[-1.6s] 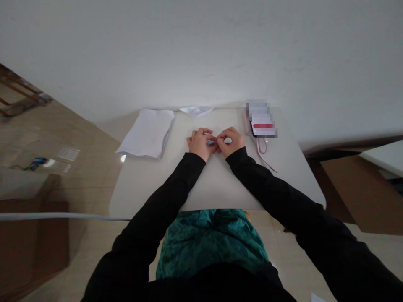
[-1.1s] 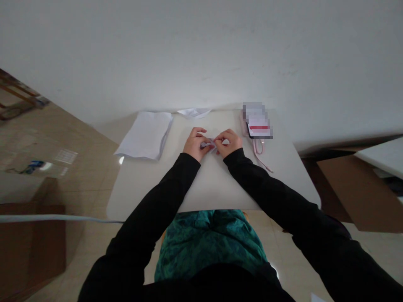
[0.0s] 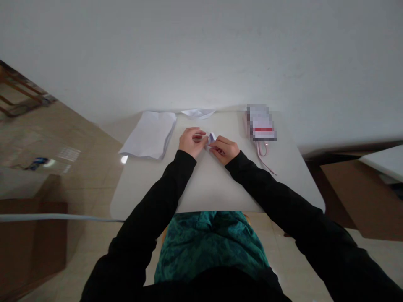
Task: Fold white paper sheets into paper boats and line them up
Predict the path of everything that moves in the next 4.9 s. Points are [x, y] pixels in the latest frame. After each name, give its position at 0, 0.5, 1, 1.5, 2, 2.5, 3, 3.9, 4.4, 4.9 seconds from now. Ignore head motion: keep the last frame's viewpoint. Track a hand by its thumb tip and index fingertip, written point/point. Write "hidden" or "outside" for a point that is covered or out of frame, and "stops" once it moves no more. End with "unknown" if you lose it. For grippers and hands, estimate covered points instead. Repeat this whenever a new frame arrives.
folded white paper boat: [211, 140] [209, 144] [212, 145] [215, 146] [219, 145] [219, 145] [218, 144] [211, 146] [209, 148] [209, 136]
left hand: [207, 138]/[205, 137] [212, 142]/[210, 143] [212, 145]/[212, 141] [215, 144]/[215, 144] [215, 143]/[216, 145] [215, 143]/[217, 148] [216, 146]/[218, 149] [205, 146]/[204, 148] [204, 147]/[205, 148] [209, 133]/[209, 131]
right hand: [212, 149]/[207, 149] [216, 150]/[212, 153] [216, 142]/[215, 144] [222, 141]/[220, 145] [222, 142]/[220, 146] [222, 141]/[218, 144] [221, 142]/[217, 145] [221, 143]/[217, 147] [219, 145]/[216, 147] [216, 141]/[218, 143]

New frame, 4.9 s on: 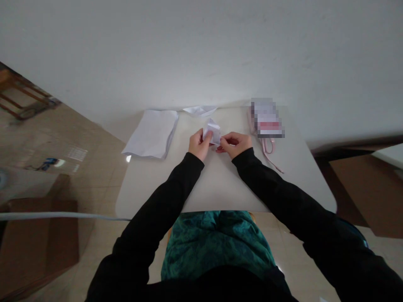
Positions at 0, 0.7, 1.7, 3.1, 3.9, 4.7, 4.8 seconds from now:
folded white paper boat: [212, 133] [221, 138] [220, 145] [221, 138] [225, 133] [226, 136] [227, 137]
left hand: [212, 130]/[212, 129] [222, 130]/[220, 142] [219, 133]/[224, 139] [221, 138]/[224, 141] [221, 136]/[223, 144] [220, 136]/[223, 133] [222, 137]/[224, 136]
right hand: [219, 139]/[221, 141] [224, 130]/[220, 132] [219, 133]/[227, 147] [221, 144]/[222, 141] [222, 139]/[221, 147] [227, 135]/[227, 145] [228, 132]/[227, 144]

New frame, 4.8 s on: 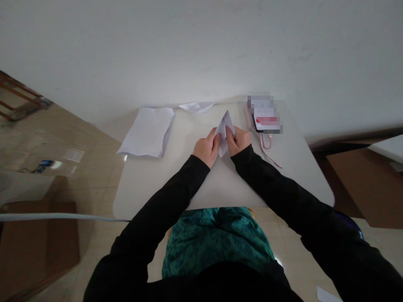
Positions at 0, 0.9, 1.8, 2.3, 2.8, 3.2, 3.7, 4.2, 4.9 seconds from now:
folded white paper boat: [224, 133] [218, 143] [220, 139] [219, 135] [215, 135] [212, 129] stops
left hand: [219, 134]/[221, 132] [216, 135]/[217, 135] [218, 136]/[220, 140] [218, 134]/[221, 142] [216, 133]/[222, 131] [214, 122]/[222, 140] [213, 125]/[224, 140] [212, 126]/[225, 125] [219, 130]/[224, 126]
right hand: [225, 129]/[225, 141] [217, 136]/[213, 136] [219, 139]/[220, 139] [219, 137]/[218, 143] [228, 117]/[219, 129] [219, 131]/[217, 129] [216, 136]/[221, 135] [219, 133]/[220, 134] [220, 132]/[221, 135]

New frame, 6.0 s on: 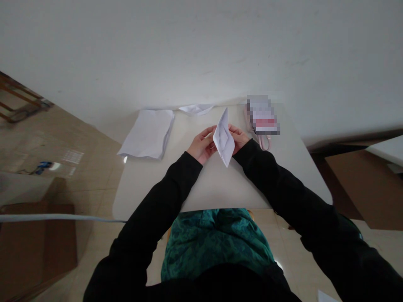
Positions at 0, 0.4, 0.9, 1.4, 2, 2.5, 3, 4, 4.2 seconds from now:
folded white paper boat: [224, 138] [219, 150] [224, 144] [220, 148] [221, 148] [225, 143] [218, 141] [215, 130] [214, 131]
left hand: [220, 132]/[219, 130] [217, 133]/[217, 138] [219, 136]/[211, 136] [217, 134]/[215, 139] [220, 135]/[217, 139] [222, 137]/[219, 138] unknown
right hand: [226, 131]/[224, 132] [221, 141]/[222, 136] [226, 137]/[225, 132] [220, 137]/[220, 135] [220, 137]/[220, 140] [223, 131]/[220, 136] [219, 135]/[218, 137] [220, 133]/[217, 129] [218, 138]/[217, 130]

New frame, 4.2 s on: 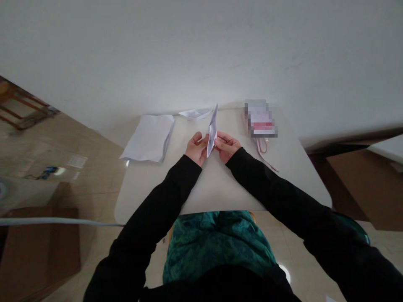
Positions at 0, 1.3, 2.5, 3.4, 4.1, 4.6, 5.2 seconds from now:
folded white paper boat: [212, 134] [217, 127] [214, 136] [219, 145] [219, 146] [216, 140] [213, 134]
left hand: [213, 135]/[199, 142] [218, 140]/[203, 144] [210, 128]/[213, 135] [216, 138]/[212, 139] [217, 137]/[216, 141] [213, 133]/[213, 139] [212, 131]/[213, 136]

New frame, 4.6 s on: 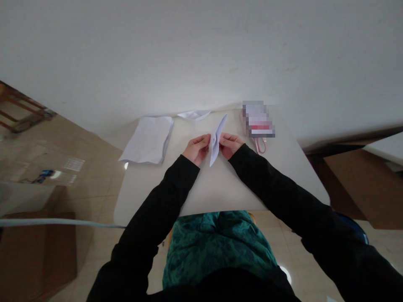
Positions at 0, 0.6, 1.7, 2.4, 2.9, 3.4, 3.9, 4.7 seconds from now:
folded white paper boat: [216, 141] [213, 136] [220, 128] [209, 137] [209, 138] [206, 143] [204, 138] [209, 130]
left hand: [213, 135]/[212, 141] [211, 133]/[212, 138] [210, 131]/[203, 130] [198, 135]/[196, 133] [201, 136]/[203, 133] [202, 136]/[206, 131] [199, 134]/[205, 134] [196, 133]/[196, 132]
right hand: [218, 138]/[215, 140] [214, 143]/[215, 137] [217, 136]/[222, 136] [216, 138]/[216, 137] [216, 140]/[213, 138] [211, 144]/[208, 144] [207, 146]/[206, 143] [221, 129]/[221, 136]

